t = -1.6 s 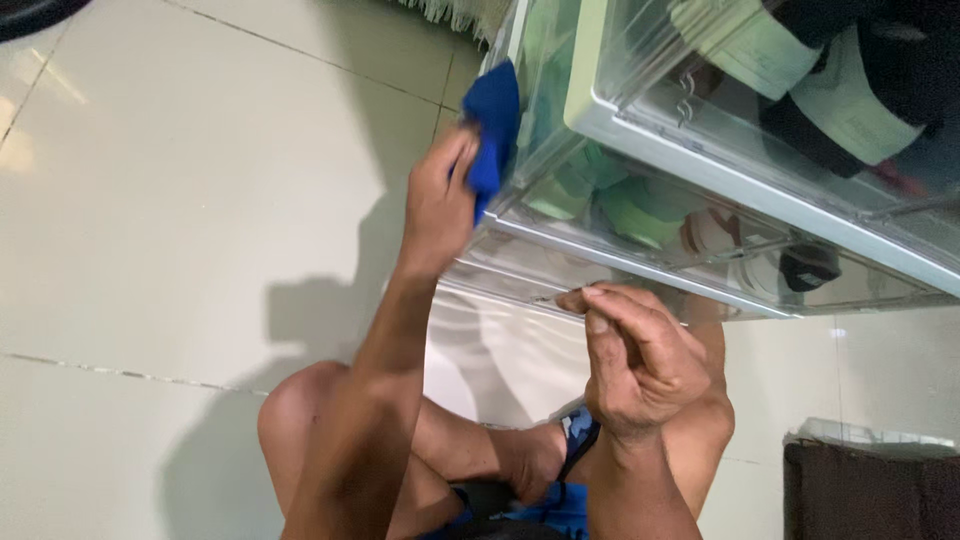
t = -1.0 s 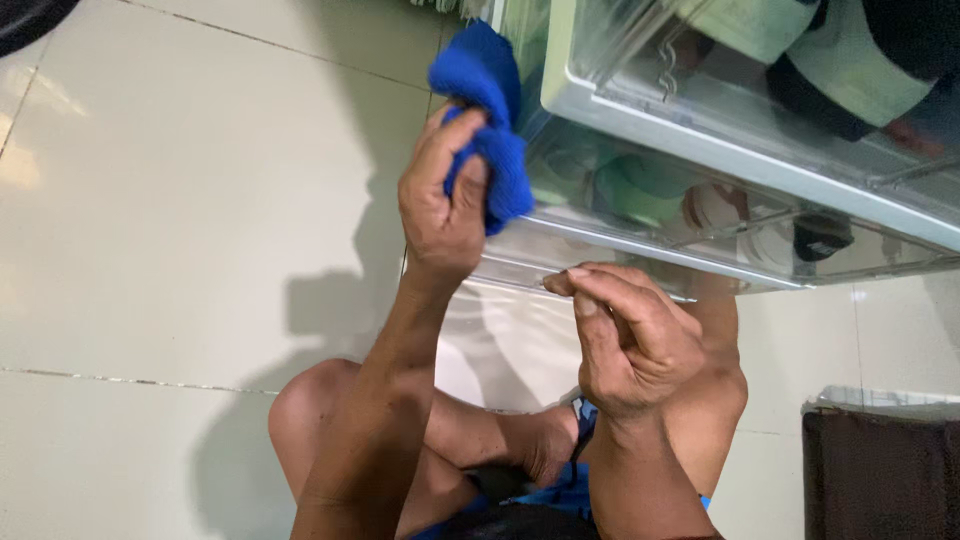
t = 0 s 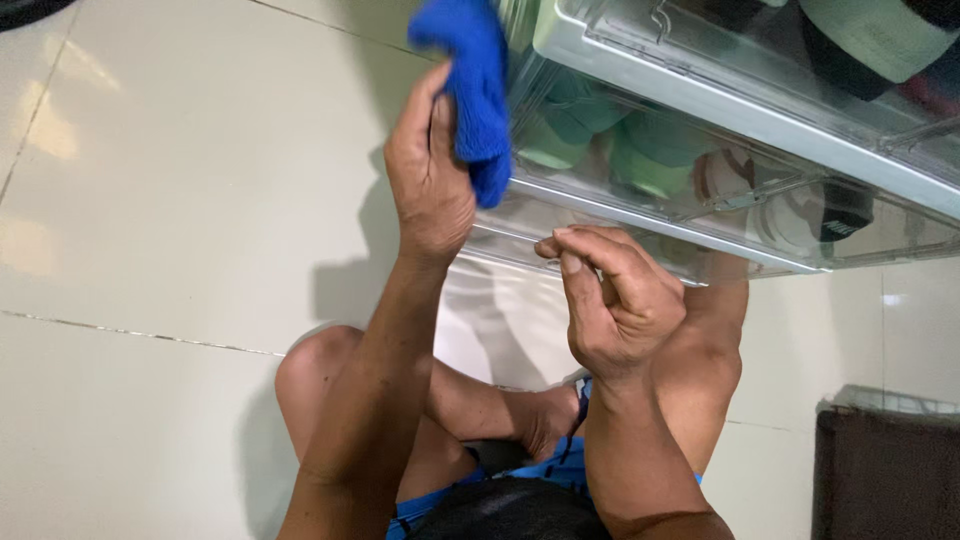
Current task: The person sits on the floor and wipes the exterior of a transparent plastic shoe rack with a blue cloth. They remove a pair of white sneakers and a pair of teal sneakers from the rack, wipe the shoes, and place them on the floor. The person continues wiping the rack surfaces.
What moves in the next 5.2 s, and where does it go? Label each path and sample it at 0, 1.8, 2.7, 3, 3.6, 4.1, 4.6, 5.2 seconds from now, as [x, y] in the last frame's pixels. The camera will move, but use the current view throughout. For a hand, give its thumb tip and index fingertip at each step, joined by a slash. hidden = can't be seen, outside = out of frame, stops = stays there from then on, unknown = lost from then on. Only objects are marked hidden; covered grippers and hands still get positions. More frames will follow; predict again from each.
blue cloth: [474, 87] [554, 6] [677, 260] [804, 311] [911, 322] [919, 272] outside outside
left hand: [443, 99]/[460, 59] outside [665, 346]/[666, 273] [818, 404]/[819, 327] [842, 389]/[904, 355] [868, 393]/[946, 372] [865, 378]/[902, 327] [835, 376]/[891, 329]
right hand: [570, 249]/[562, 238] [545, 246]/[535, 232] [664, 339]/[663, 266] [786, 365]/[796, 332] [864, 336]/[903, 332] [921, 282]/[914, 257] outside/[959, 201] outside

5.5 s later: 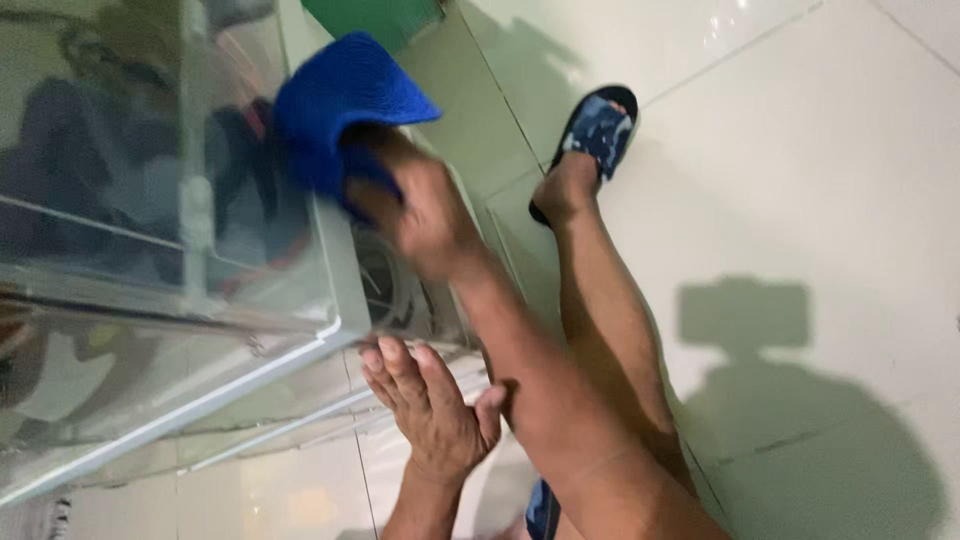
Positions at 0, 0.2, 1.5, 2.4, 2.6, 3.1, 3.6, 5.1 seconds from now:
blue cloth: [342, 108] [352, 60] [341, 38] [417, 241] [423, 256] [495, 211] [366, 307] [345, 394]
clear plastic rack door: [197, 413] [197, 413] [197, 413] [197, 413] [197, 413] [197, 413] [197, 413] [234, 378]
left hand: [494, 389]/[418, 347] [500, 392]/[427, 346] [501, 404]/[427, 347] [467, 410]/[397, 337] [461, 419]/[395, 331] [395, 435]/[338, 352] [309, 498]/[263, 418] [285, 374]/[261, 359]
right hand: [354, 185]/[348, 156] [339, 101]/[330, 82] [336, 27]/[341, 20] [421, 260]/[427, 257] [427, 271]/[419, 253] [477, 190]/[464, 189] [379, 329]/[375, 308] [347, 403]/[337, 372]

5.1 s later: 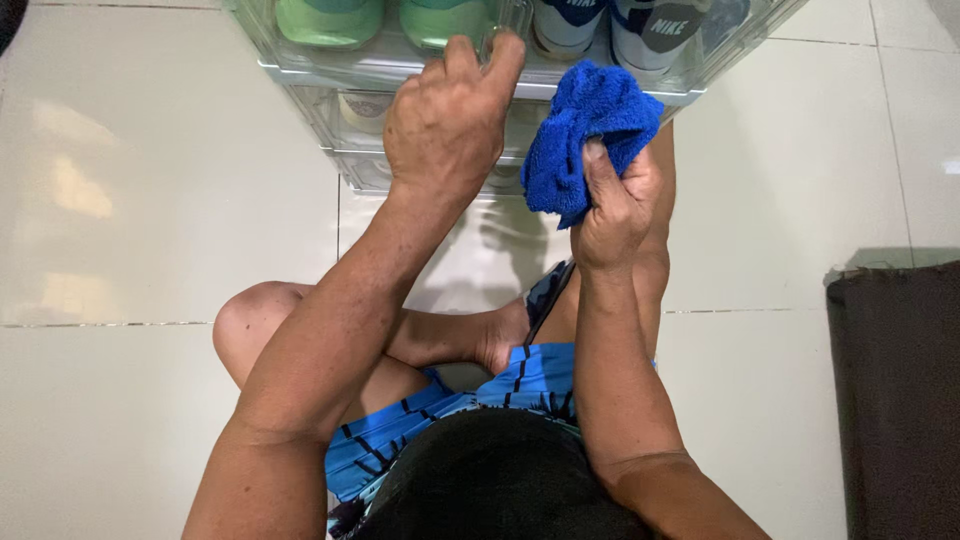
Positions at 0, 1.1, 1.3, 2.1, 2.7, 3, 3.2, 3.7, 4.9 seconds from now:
blue cloth: [588, 132] [240, 77] [252, 30] [193, 124] [227, 121] [239, 153] [221, 80] [338, 137] [682, 153]
clear plastic rack door: [390, 33] [191, 168] [226, 133] [171, 187] [185, 150] [212, 147] [190, 186] [264, 138] [264, 138]
clear plastic rack door: [630, 42] [630, 42] [630, 42] [630, 42] [630, 42] [630, 42] [630, 42] [630, 42] [754, 29]
left hand: [481, 73]/[494, 31] [190, 248]/[168, 116] [189, 253]/[172, 117] [94, 252]/[177, 133] [80, 257]/[127, 105] [97, 258]/[146, 113] [93, 255]/[166, 120] [253, 255]/[134, 162] [618, 79]/[654, 75]
right hand: [593, 140]/[593, 105] [239, 102]/[231, 54] [256, 39]/[263, 49] [203, 192]/[203, 175] [232, 198]/[221, 170] [219, 213]/[221, 180] [213, 151]/[219, 134] [336, 159]/[316, 142] [642, 182]/[656, 147]

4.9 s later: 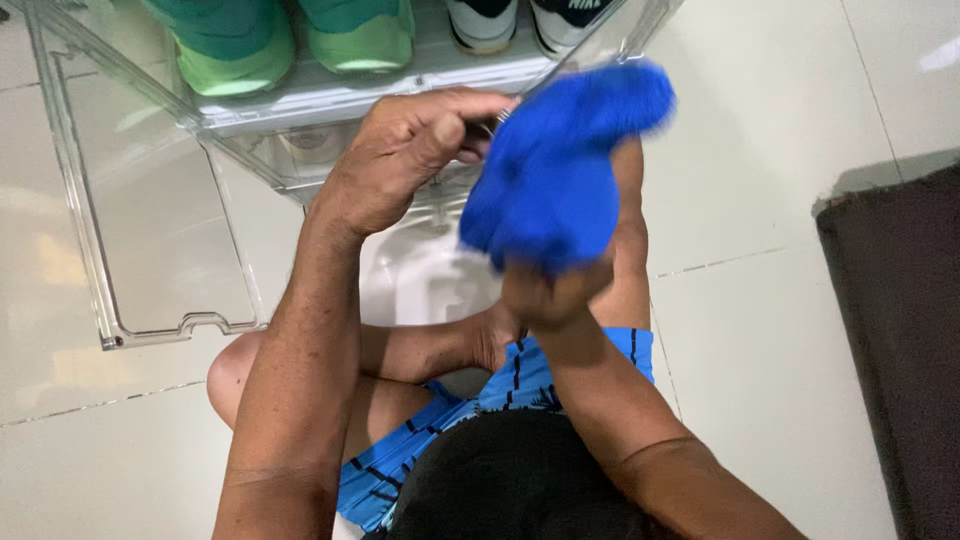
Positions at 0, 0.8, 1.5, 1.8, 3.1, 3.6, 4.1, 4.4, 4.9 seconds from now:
blue cloth: [555, 168] [619, 73] [670, 81] [794, 144] [573, 40] [571, 34] [535, 68] [545, 66] [587, 252]
clear plastic rack door: [585, 45] [773, 111] [760, 120] [749, 63] [596, 112] [665, 177] stops
white Nike sneaker: [483, 23] [483, 23] [483, 23] [483, 23] hidden hidden hidden hidden [564, 134]
white Nike sneaker: [570, 23] [570, 23] [570, 23] [570, 23] [570, 23] [570, 23] [570, 23] [585, 45] [622, 99]
left hand: [457, 119]/[513, 98] [606, 99]/[593, 43] [665, 115]/[668, 72] [717, 174]/[757, 111] [562, 68]/outside [564, 44]/outside [528, 1]/outside [520, 39]/[511, 2] [561, 258]/[558, 225]
right hand: [524, 202]/[531, 166] [876, 199]/[948, 135] [851, 201]/[799, 98] [855, 201]/[793, 112] [575, 170]/[633, 105] [732, 148]/[771, 114] [622, 60]/outside [579, 28]/[595, 4] [608, 178]/[630, 149]

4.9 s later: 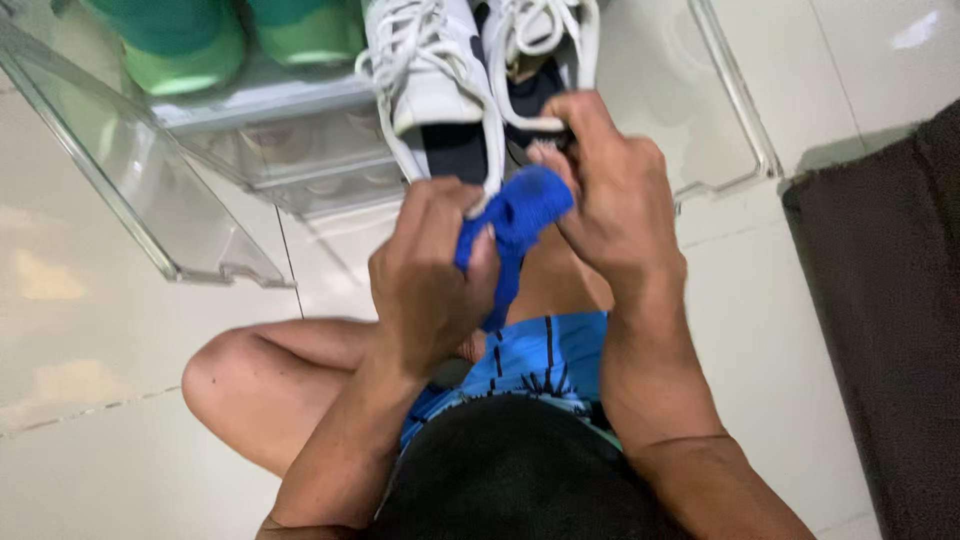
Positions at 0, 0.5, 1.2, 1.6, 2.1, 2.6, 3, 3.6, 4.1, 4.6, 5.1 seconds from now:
blue cloth: [513, 225] [604, 371] [700, 315] [673, 329] [641, 275] [640, 277] [626, 288] [360, 204] [206, 104] [232, 91] [235, 68]
white Nike sneaker: [427, 83] [505, 237] [700, 234] [736, 296] stops
white Nike sneaker: [543, 60] [597, 205] [754, 254] [737, 270] [684, 182] [646, 227] [690, 252] [674, 264] stops
teal sneaker: [177, 45] [177, 45] [177, 45] [177, 45] [177, 45] [177, 45] [177, 45] [177, 45] [177, 45] [211, 19] [230, 8]
teal sneaker: [307, 30] hidden hidden hidden hidden hidden hidden hidden hidden outside outside
left hand: [488, 233]/[479, 197] [581, 375]/[580, 351] [688, 310]/[680, 307] [675, 305]/[680, 298] [630, 238]/[634, 230] [628, 239]/[635, 233] [619, 252]/[618, 239] [329, 213]/[270, 150] [165, 96]/[18, 25] [160, 24]/outside [186, 14]/outside
right hand: [535, 146]/[552, 113] [610, 298]/[625, 276] [728, 320]/[727, 306] [699, 313]/[710, 305] [648, 208]/[649, 216] [655, 282]/[660, 273] [699, 309]/[709, 288] [401, 245]/[378, 204] unknown

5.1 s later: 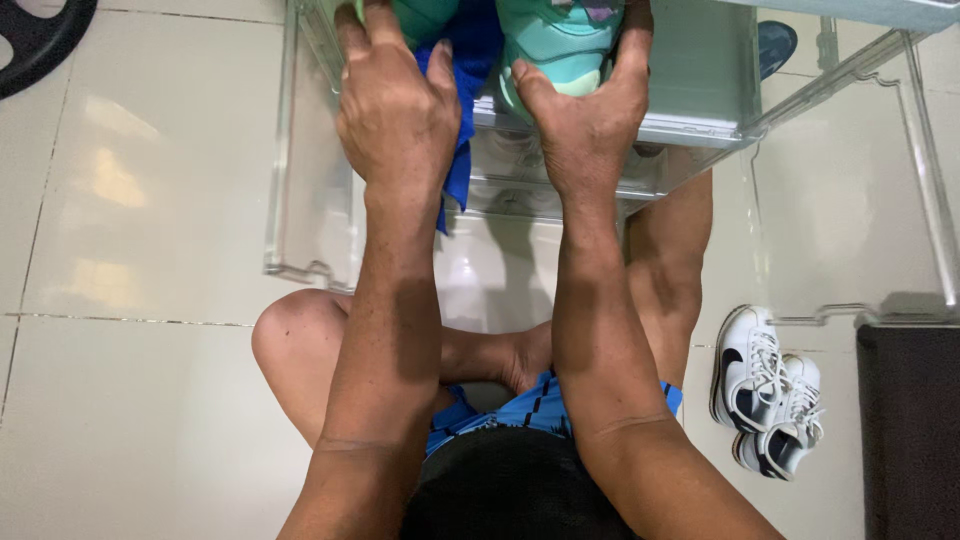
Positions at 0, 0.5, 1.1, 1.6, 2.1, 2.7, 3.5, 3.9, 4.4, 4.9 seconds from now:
blue cloth: [465, 105] [469, 109] [491, 150] [485, 164] [506, 240] [497, 296] [489, 345] [480, 469] outside outside
teal sneaker: [413, 18] [427, 19] [460, 40] [465, 50] [473, 97] [483, 114] [476, 162] [473, 308] [238, 480] outside
teal sneaker: [558, 48] [566, 48] [597, 50] [602, 84] [656, 103] [617, 103] [629, 168] [626, 324] [378, 471] [49, 512]
left hand: [445, 52]/[372, 0] [450, 40]/[382, 29] [492, 68]/[408, 55] [488, 97]/outside [517, 186]/[447, 102] [514, 207]/[463, 131] [508, 270]/[490, 236] [486, 428]/[477, 402] outside outside
right hand: [520, 66]/outside [523, 71]/outside [562, 72]/outside [578, 153]/[659, 55] [631, 165]/[717, 67] [603, 99]/outside [625, 232]/[651, 200] [662, 447]/[678, 384] [437, 532]/[417, 482] [112, 532]/[85, 508]

